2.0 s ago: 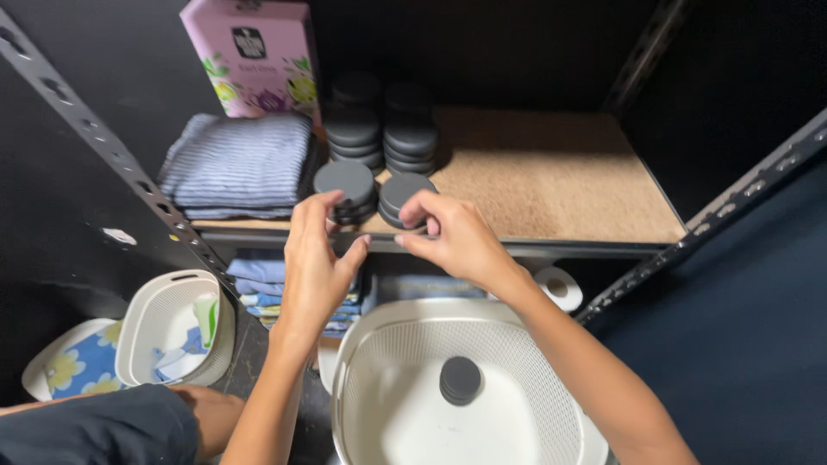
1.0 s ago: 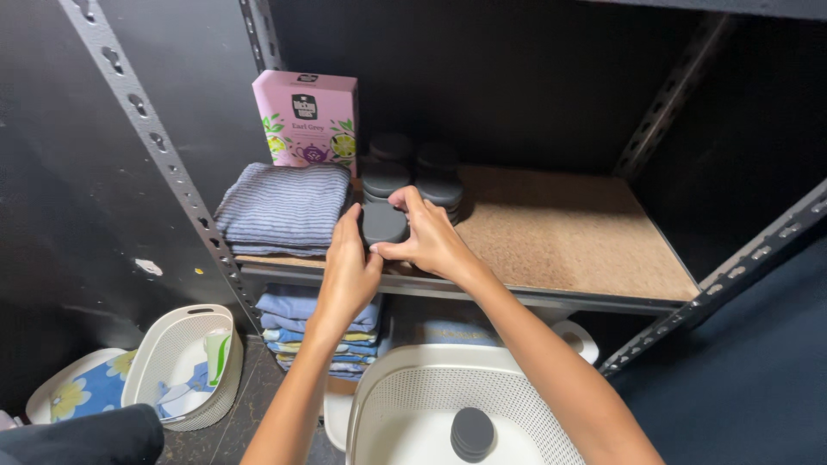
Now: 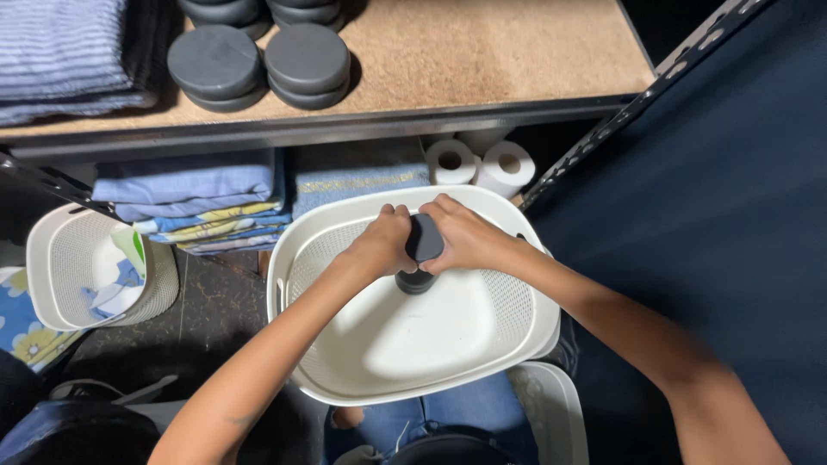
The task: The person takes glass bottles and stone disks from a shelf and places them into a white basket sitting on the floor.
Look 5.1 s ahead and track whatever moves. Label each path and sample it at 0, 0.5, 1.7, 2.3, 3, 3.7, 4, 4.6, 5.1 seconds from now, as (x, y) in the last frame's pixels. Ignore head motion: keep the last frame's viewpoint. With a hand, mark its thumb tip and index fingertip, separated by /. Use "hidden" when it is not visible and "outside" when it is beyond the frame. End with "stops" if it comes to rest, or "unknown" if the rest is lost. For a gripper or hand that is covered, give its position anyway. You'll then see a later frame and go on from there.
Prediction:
dark gray stone disk: (423, 238) (420, 266) stops
dark gray stone disk: (308, 57) (308, 57) (308, 57) (315, 55) (332, 70) (428, 241) (441, 267) (453, 286) (454, 290)
left hand: (410, 273)/(404, 225) (410, 283)/(406, 250) (358, 187)/(360, 155) (299, 102)/(267, 14) (321, 120)/(286, 24) (413, 275)/(411, 222) (439, 291)/(430, 244) (452, 302)/(446, 262) (449, 300)/(446, 267)
right hand: (428, 268)/(421, 212) (426, 284)/(421, 243) (395, 171)/(394, 143) (318, 108)/(328, 33) (340, 128)/(343, 28) (432, 272)/(426, 214) (448, 284)/(441, 244) (467, 300)/(460, 272) (465, 303)/(460, 271)

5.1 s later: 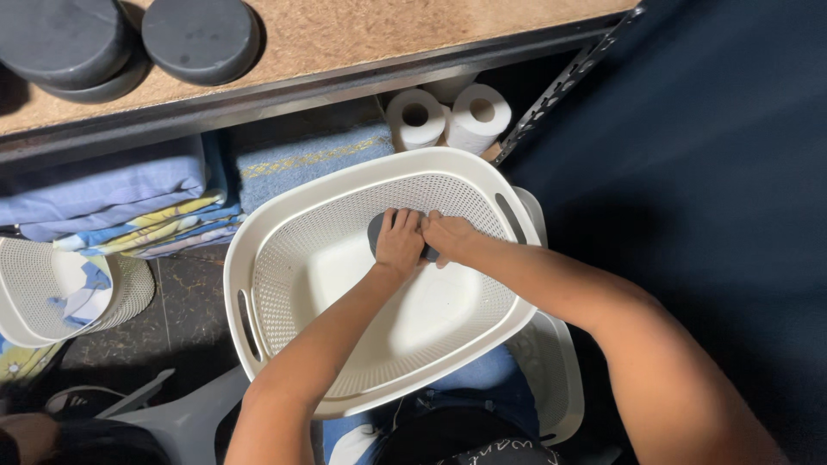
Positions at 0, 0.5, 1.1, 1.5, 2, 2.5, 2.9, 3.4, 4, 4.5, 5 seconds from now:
dark gray stone disk: (202, 37) (202, 37) (202, 37) (190, 27) (199, 34) (348, 142) (424, 215) (440, 245) (435, 244) (427, 247) (427, 247)
left hand: (426, 262)/(419, 227) (410, 249)/(399, 227) (232, 145)/(154, 70) (232, 141)/(165, 66) (231, 139)/(161, 66) (335, 200)/(299, 99) (414, 249)/(413, 187) (441, 266)/(431, 227) (433, 259)/(425, 219) (403, 258)/(403, 225) (171, 126)/(99, 48)
right hand: (442, 264)/(434, 230) (413, 244)/(408, 219) (219, 97)/outside (184, 100)/outside (190, 103)/outside (347, 193)/(358, 108) (427, 252)/(421, 190) (451, 264)/(446, 229) (442, 262)/(438, 225) (435, 260)/(437, 236) (222, 120)/(211, 88)

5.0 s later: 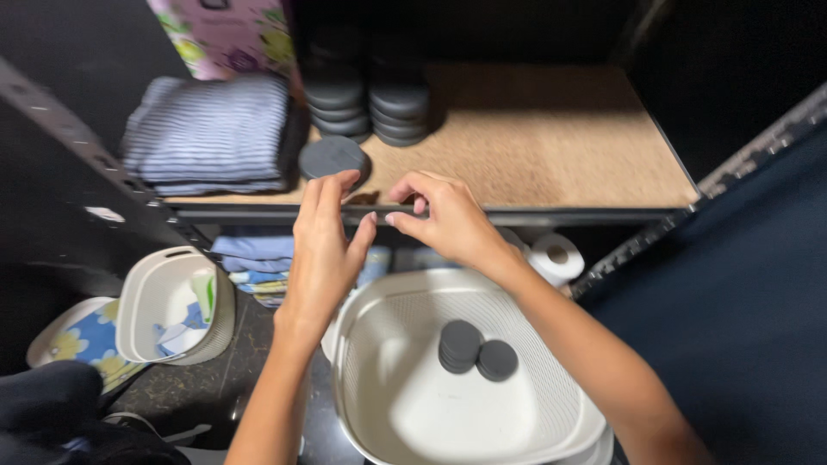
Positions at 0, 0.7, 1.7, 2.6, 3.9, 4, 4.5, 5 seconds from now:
dark gray stone disk: (331, 158) (334, 158) (455, 278) (499, 358) (492, 357) stops
left hand: (373, 219)/(360, 175) (327, 194)/(298, 139) (439, 317)/(440, 242) (491, 379)/(495, 338) (355, 215)/(328, 164) (350, 215)/(314, 160) (346, 206)/(312, 154) (352, 210)/(323, 144)
right hand: (395, 221)/(395, 203) (329, 194)/(347, 147) (455, 322)/(460, 236) (505, 377)/(507, 343) (394, 213)/(394, 186) (372, 208)/(374, 170) (346, 205)/(349, 157) (354, 203)/(358, 148)

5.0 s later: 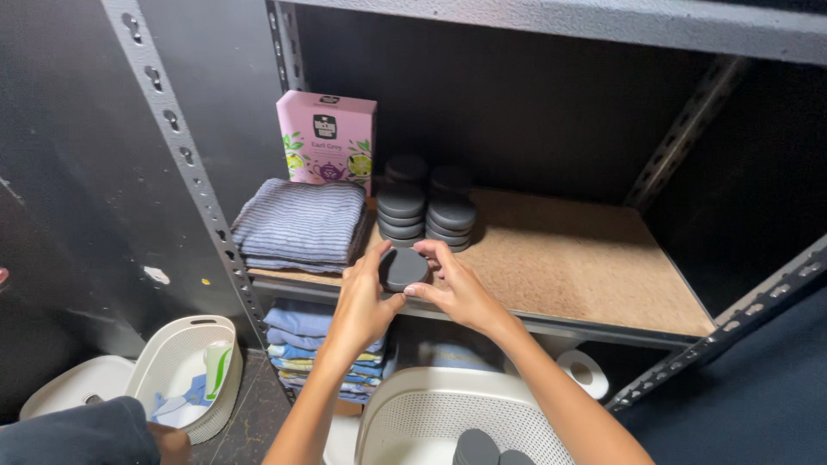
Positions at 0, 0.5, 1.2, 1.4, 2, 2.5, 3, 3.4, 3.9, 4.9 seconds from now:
dark gray stone disk: (403, 269) (494, 365) outside outside outside (524, 460) stops
dark gray stone disk: (451, 209) (451, 209) (451, 209) (451, 209) (451, 209) (451, 209) (451, 209) (457, 213) (461, 211) (443, 464)
left hand: (403, 298)/(387, 242) (492, 409)/(485, 335) outside/(524, 454) outside/(519, 456) outside/(513, 450) (511, 388)/(517, 361) (444, 247)/(439, 199) (445, 239)/(441, 184) (445, 238)/(445, 179) outside/(428, 429)
right hand: (405, 293)/(414, 249) (503, 402)/(504, 334) outside/(535, 463) outside outside (501, 419)/(509, 405) (461, 241)/(478, 211) (448, 236)/(466, 199) (452, 239)/(471, 193) outside/(445, 433)

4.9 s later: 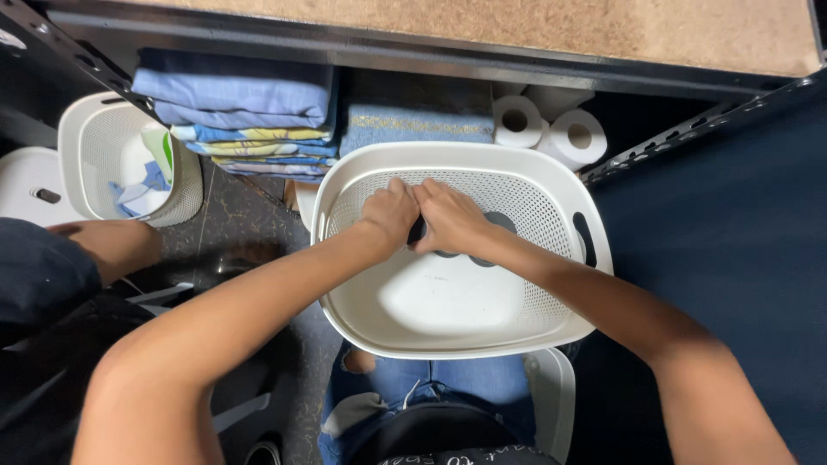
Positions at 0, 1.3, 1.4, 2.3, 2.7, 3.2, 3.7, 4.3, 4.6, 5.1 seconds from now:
dark gray stone disk: hidden hidden hidden outside outside (469, 62) (416, 231) (414, 238) (414, 239) (409, 232)
left hand: (401, 236)/(400, 198) (411, 207)/(412, 199) (419, 185)/(421, 181) outside outside (420, 132)/outside (404, 255)/(406, 205) (403, 250)/(400, 218) (400, 238)/(404, 218) (453, 100)/(458, 105)
right hand: (419, 251)/(418, 202) (416, 242)/(444, 229) (421, 216)/(446, 205) outside outside (461, 141)/outside (413, 255)/(412, 199) (411, 254)/(408, 210) (415, 248)/(413, 211) (450, 151)/(452, 142)

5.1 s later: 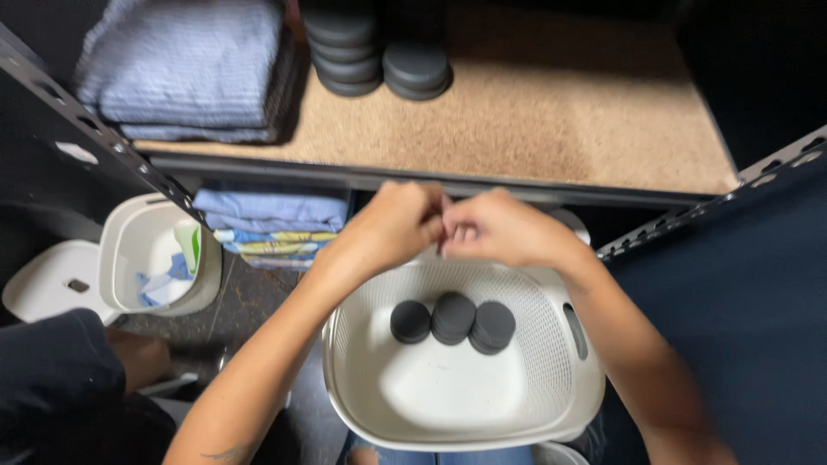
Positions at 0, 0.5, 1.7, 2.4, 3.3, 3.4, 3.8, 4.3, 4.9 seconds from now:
dark gray stone disk: (415, 63) (424, 50) (433, 301) (422, 324) stops
dark gray stone disk: (417, 87) (417, 87) (417, 87) (417, 87) (417, 87) (417, 87) (424, 68) (423, 64) (446, 242)
left hand: (445, 218)/(450, 220) (407, 105)/(387, 47) (415, 346)/(420, 270) (415, 343)/(411, 302) (447, 197)/(441, 212) (438, 157)/(443, 145) (405, 105)/(399, 66) (409, 96)/(392, 49) (422, 283)/(428, 204)
right hand: (445, 254)/(447, 247) (406, 92)/(441, 31) (425, 337)/(428, 276) (416, 343)/(415, 301) (449, 211)/(450, 192) (452, 155)/(451, 135) (407, 102)/(437, 48) (402, 100)/(438, 40) (442, 287)/(447, 213)

